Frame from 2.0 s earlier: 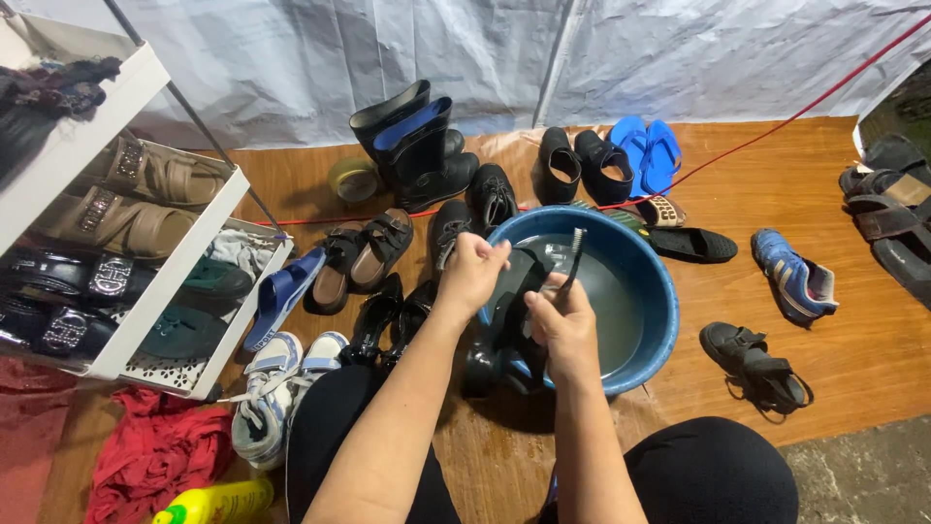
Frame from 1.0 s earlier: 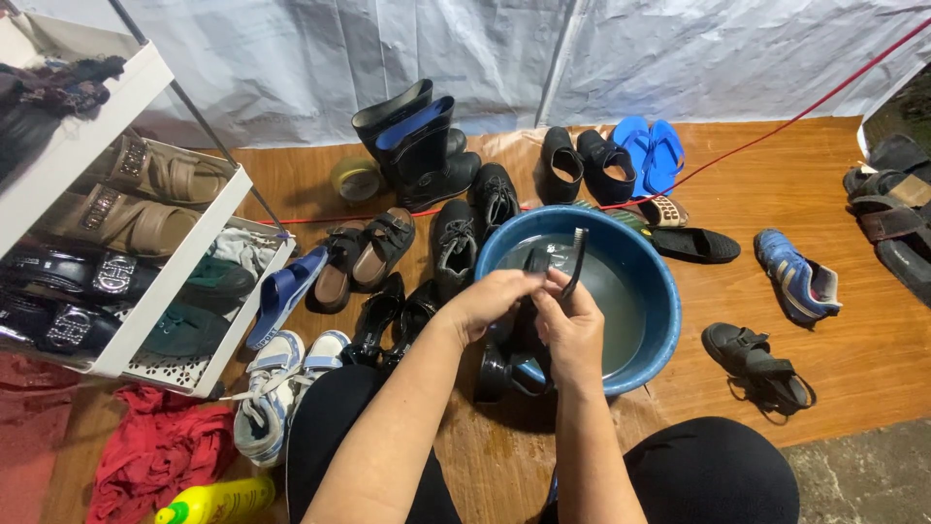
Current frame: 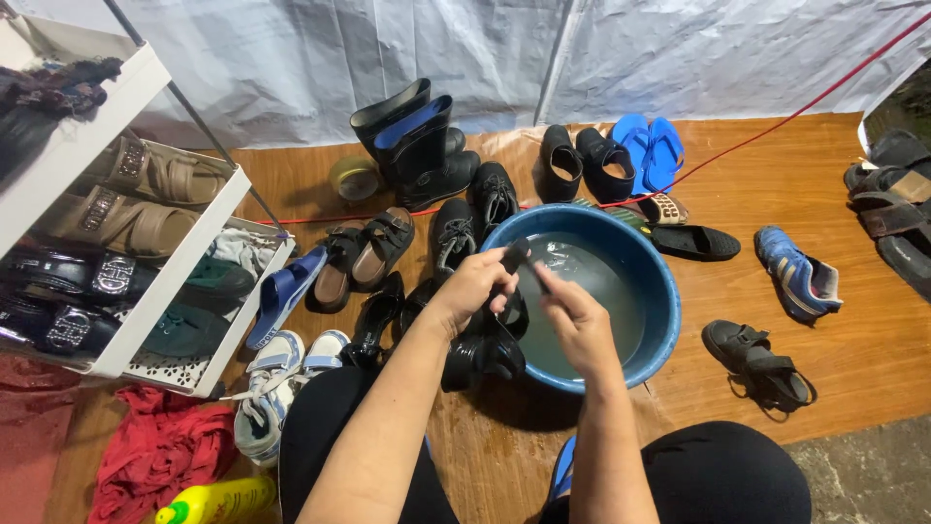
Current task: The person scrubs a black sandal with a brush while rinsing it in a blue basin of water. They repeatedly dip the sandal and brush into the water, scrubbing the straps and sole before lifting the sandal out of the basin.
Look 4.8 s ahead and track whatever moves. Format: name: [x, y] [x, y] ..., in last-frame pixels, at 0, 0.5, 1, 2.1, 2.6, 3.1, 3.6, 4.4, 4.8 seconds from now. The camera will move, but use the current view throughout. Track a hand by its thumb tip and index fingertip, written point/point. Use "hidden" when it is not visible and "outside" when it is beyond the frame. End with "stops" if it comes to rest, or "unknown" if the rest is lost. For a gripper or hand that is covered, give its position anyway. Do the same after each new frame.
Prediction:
black strappy platform sandal: [486, 338] [485, 336] [521, 309] [540, 329] [528, 264] [532, 285] [534, 289] [545, 261] [532, 254]
black toothbrush: [541, 277] [563, 261] [546, 283] [600, 252] [544, 267] [540, 265] [535, 264] [553, 260] [568, 264]
left hand: [509, 278]/[528, 258] [503, 268]/[521, 235] [504, 242]/[511, 225] [552, 310]/[540, 310] [487, 220]/[502, 219] [488, 216]/[536, 229] [476, 227]/[532, 232] [550, 279]/[550, 245] [537, 295]/[535, 290]
right hand: [542, 303]/[535, 269] [568, 293]/[568, 260] [544, 305]/[541, 283] [574, 286]/[604, 239] [561, 297]/[560, 274] [550, 289]/[549, 268] [548, 293]/[547, 272] [570, 295]/[568, 274] [581, 296]/[580, 275]

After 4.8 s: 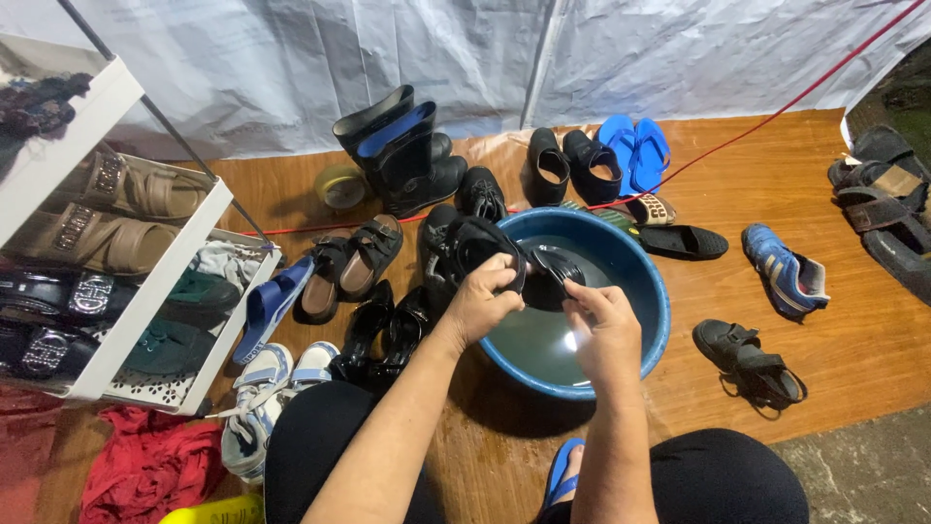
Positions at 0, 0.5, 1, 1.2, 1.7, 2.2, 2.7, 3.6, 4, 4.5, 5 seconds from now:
black strappy platform sandal: [516, 266] [524, 277] [544, 262] [529, 259] [517, 296] [515, 309] [516, 295] [532, 240] [503, 247] [518, 267] [519, 272]
black toothbrush: [553, 275] [559, 274] [601, 271] [581, 271] [534, 283] [529, 289] [553, 291] [573, 286] [536, 279] [542, 296] [542, 290]
left hand: [523, 307]/[520, 303] [519, 311]/[516, 311] [535, 291]/[526, 296] [527, 281]/[518, 268] [497, 278]/[502, 286] [494, 280]/[497, 292] [501, 283]/[513, 271] [525, 274]/[513, 251] [520, 277]/[486, 236] [524, 286]/[505, 249] [518, 280]/[510, 264]
right hand: [566, 307]/[565, 286] [565, 301]/[567, 277] [555, 296]/[594, 284] [535, 301]/[580, 284] [540, 302]/[541, 279] [535, 304]/[535, 292] [520, 305]/[551, 281] [518, 316]/[576, 281] [545, 301]/[540, 273] [540, 309]/[540, 295] [550, 307]/[548, 291]

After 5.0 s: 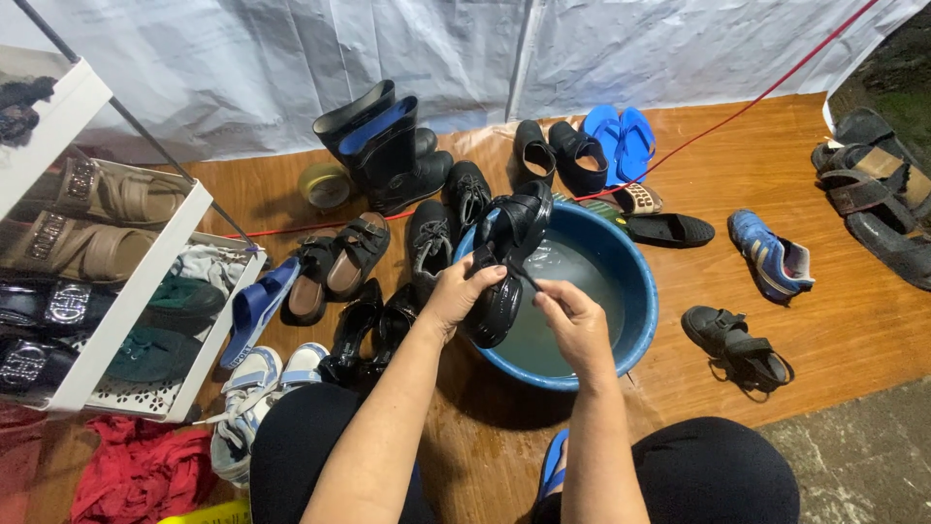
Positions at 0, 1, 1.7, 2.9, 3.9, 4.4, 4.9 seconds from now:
black strappy platform sandal: [506, 265] [486, 260] [509, 270] [512, 257] [548, 266] [565, 264] [554, 258]
black toothbrush: [529, 282] [507, 320] [543, 273] hidden [586, 259] [608, 263] [585, 281]
left hand: [505, 273]/[497, 257] [489, 255]/[482, 256] [505, 266]/[503, 265] [502, 274]/[517, 260] [559, 284]/[547, 263] [572, 273]/[566, 261] [556, 256]/[552, 246]
right hand: [538, 299]/[535, 283] [519, 332]/[515, 320] [547, 291]/[549, 278] [593, 311]/[591, 314] [615, 283]/[603, 263] [630, 304]/[619, 271] [603, 310]/[598, 290]

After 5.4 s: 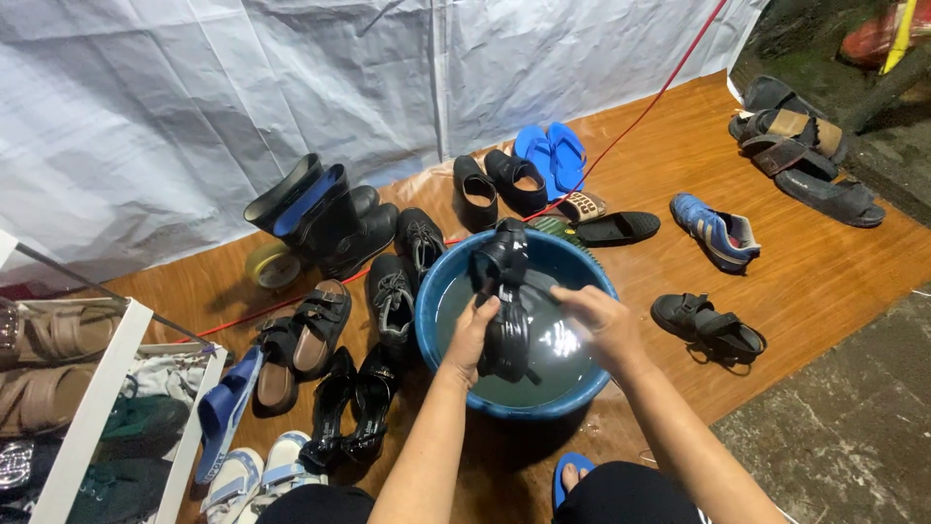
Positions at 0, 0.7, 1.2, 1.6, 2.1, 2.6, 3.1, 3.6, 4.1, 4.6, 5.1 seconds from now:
black strappy platform sandal: [503, 301] [497, 307] [492, 307] [466, 311] [466, 307] [465, 303] [481, 313] [490, 319] [469, 318] stops
black toothbrush: [541, 288] [530, 292] [529, 303] [521, 340] [521, 342] [503, 345] [520, 291] [538, 272] [536, 275] [535, 278] [508, 313]
left hand: [499, 299]/[502, 291] [497, 308]/[490, 296] [488, 304]/[489, 296] [453, 299]/[455, 302] [459, 296]/[454, 298] [460, 301]/[460, 293] [473, 312]/[478, 295] [486, 328]/[484, 299] [473, 325]/[458, 293] [472, 322]/[462, 312] [470, 322]/[460, 306]
right hand: [563, 315]/[555, 293] [567, 318]/[551, 295] [558, 327]/[545, 311] [556, 350]/[545, 341] [549, 352]/[536, 343] [532, 354]/[522, 341] [543, 303]/[534, 290] [561, 292]/[556, 278] [566, 351]/[568, 351] [562, 307]/[548, 282] [541, 329]/[526, 314]

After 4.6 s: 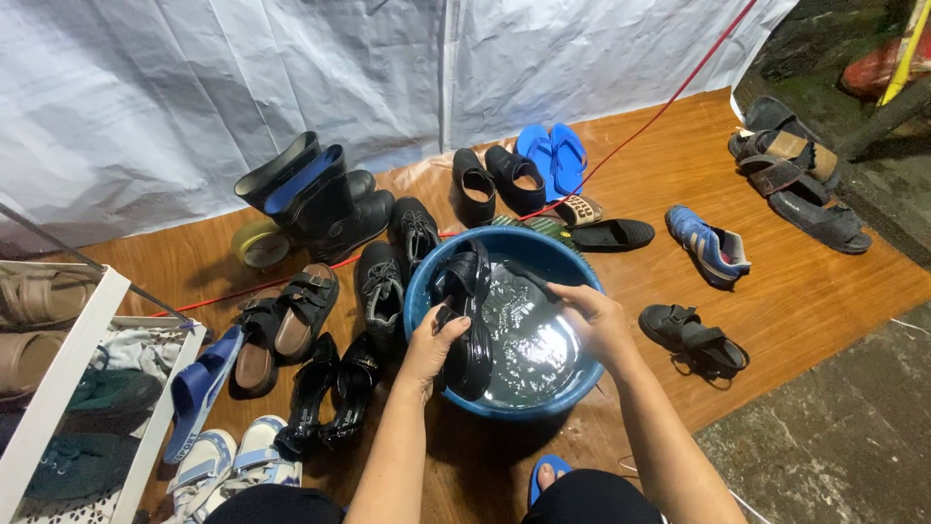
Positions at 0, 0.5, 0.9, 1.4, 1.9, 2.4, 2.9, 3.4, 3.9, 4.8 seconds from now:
black strappy platform sandal: [465, 317] [465, 318] [474, 318] [471, 316] [468, 317] [441, 308] [475, 317] [481, 327] [481, 311] [491, 292]
black toothbrush: [535, 279] [506, 313] [523, 299] [511, 319] [513, 313] [506, 344] [518, 287] [527, 266] [550, 241] [510, 252]
left hand: [469, 320]/[459, 308] [467, 320]/[457, 302] [473, 318]/[468, 304] [468, 313]/[462, 304] [471, 318]/[454, 302] [437, 298]/[418, 296] [473, 316]/[470, 305] [484, 332]/[475, 307] [489, 350]/[464, 288] [477, 294]/[472, 295]
right hand: [560, 311]/[548, 285] [538, 332]/[524, 315] [547, 320]/[535, 300] [540, 339]/[524, 319] [542, 335]/[526, 317] [545, 352]/[526, 344] [544, 310]/[535, 293] [553, 293]/[545, 276] [567, 265]/[565, 247] [492, 292]/[538, 239]

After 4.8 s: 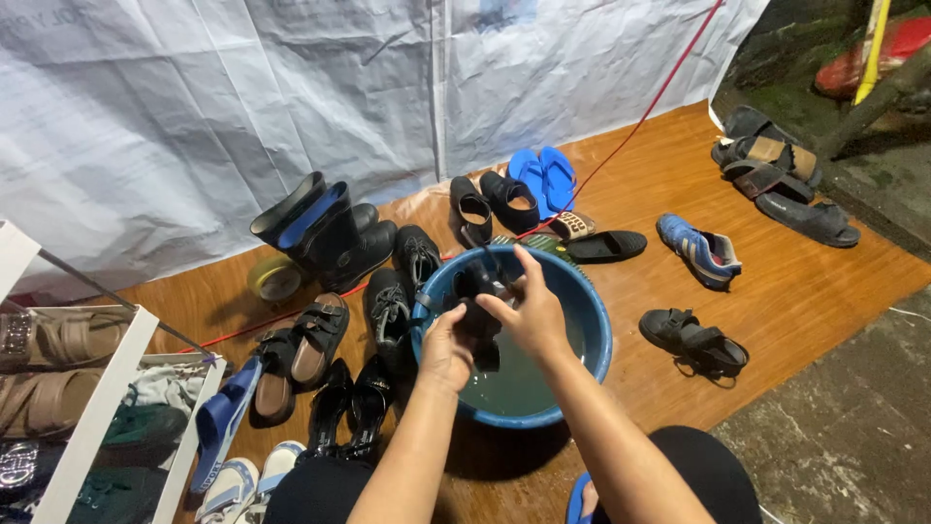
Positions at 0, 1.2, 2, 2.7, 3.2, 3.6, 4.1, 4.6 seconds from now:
black strappy platform sandal: [482, 303] [456, 319] [467, 317] [475, 308] [482, 305] [490, 312] [488, 313] [509, 315]
black toothbrush: [495, 265] [504, 298] [502, 285] [519, 285] [523, 287] [530, 287] [531, 291] [525, 262]
left hand: [469, 307]/[464, 308] [464, 305]/[453, 300] [467, 314]/[458, 311] [480, 332]/[467, 317] [481, 337]/[474, 319] [484, 351]/[480, 313] [480, 350]/[477, 308] [500, 362]/[507, 321]
right hand: [482, 301]/[519, 251] [532, 324]/[520, 301] [532, 298]/[523, 284] [550, 299]/[538, 285] [557, 299]/[546, 284] [565, 299]/[552, 286] [566, 301]/[553, 288] [536, 271]/[543, 256]

